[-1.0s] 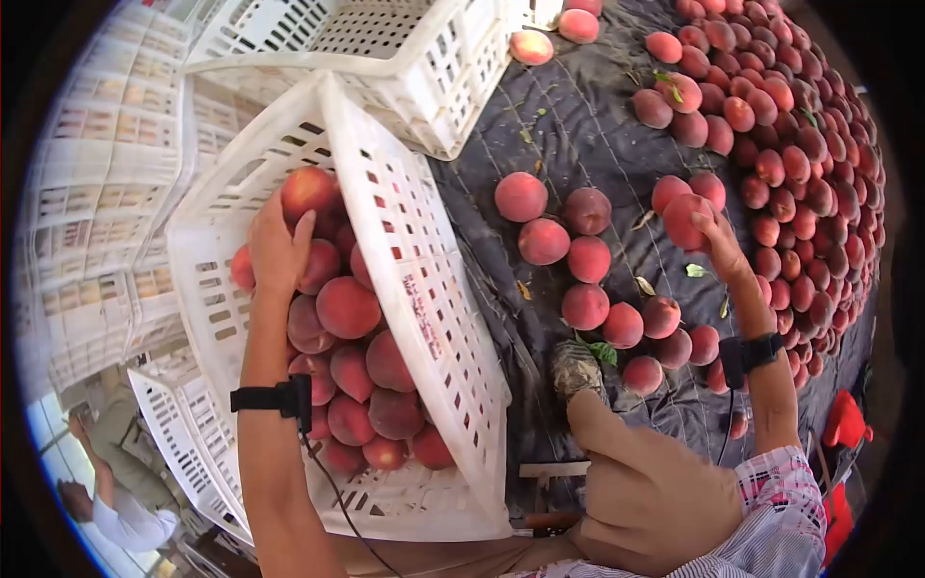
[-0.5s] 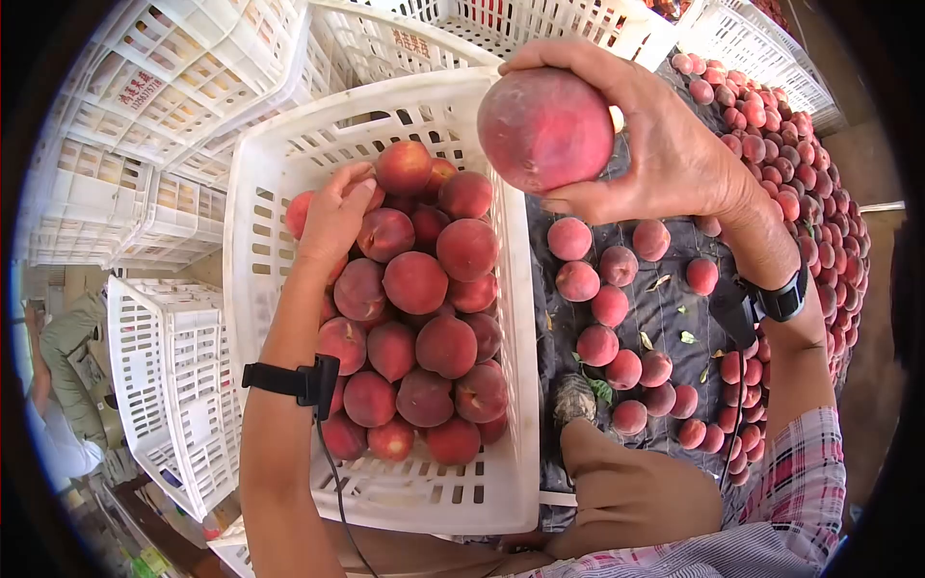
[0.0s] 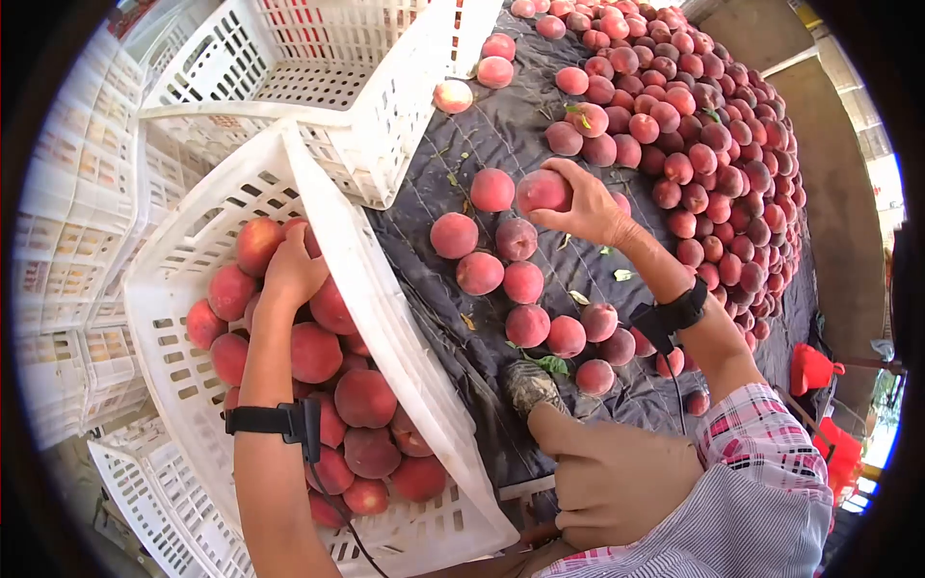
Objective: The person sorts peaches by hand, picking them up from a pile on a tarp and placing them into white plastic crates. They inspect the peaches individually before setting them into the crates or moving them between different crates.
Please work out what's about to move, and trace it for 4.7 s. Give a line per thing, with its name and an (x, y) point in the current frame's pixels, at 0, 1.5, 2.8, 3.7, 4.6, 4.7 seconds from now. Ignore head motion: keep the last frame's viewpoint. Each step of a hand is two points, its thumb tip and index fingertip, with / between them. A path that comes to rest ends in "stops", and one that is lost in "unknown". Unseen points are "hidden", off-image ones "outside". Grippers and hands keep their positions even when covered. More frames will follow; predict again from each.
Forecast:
large red peach: (491, 189) (508, 185) (289, 266) (270, 283) (284, 248) (283, 255)
pinkish red peach: (543, 194) (582, 246) stops
left hand: (333, 248)/(313, 230) (276, 231)/(263, 210) (309, 268)/(259, 259) (324, 215)/(307, 211) (290, 240)/(275, 226) (300, 245)/(281, 227)
right hand: (537, 217)/(546, 167) (547, 166)/(494, 178) (479, 332)/(454, 286) (493, 320)/(472, 283) (484, 319)/(463, 289) (478, 320)/(458, 290)

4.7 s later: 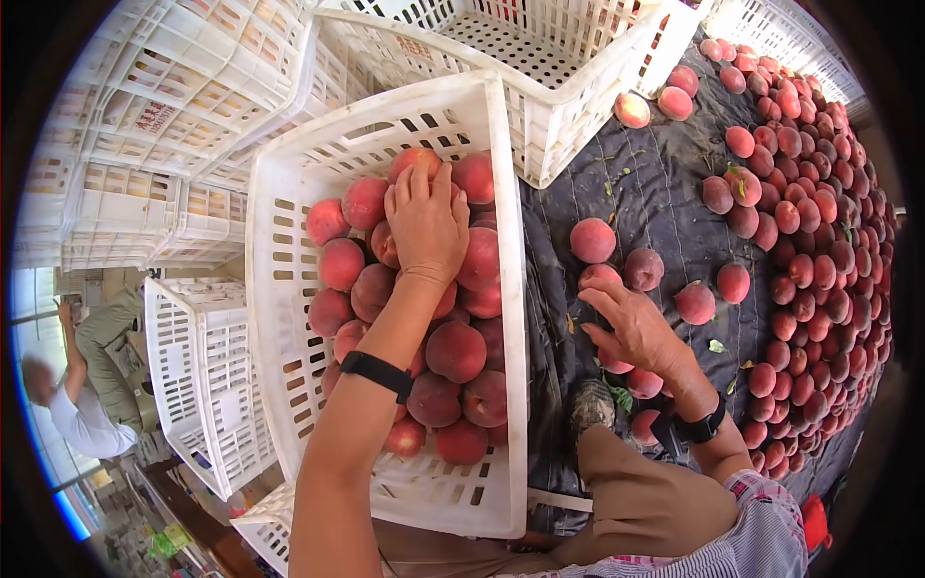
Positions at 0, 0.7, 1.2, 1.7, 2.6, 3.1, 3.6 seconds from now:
large red peach: (438, 192) (446, 201) (434, 216) (434, 216) (428, 209) (440, 213) (438, 213)
left hand: (461, 190)/(448, 166) (453, 176)/(430, 144) (492, 278)/(489, 241) (488, 274)/(491, 233) (446, 214)/(406, 192) (450, 237)/(421, 181) (434, 226)/(412, 186)
right hand: (592, 328)/(587, 295) (600, 358)/(598, 327) (605, 374)/(604, 346) (595, 369)/(594, 343) (604, 378)/(611, 361) (608, 402)/(610, 381) (596, 394)/(597, 371)

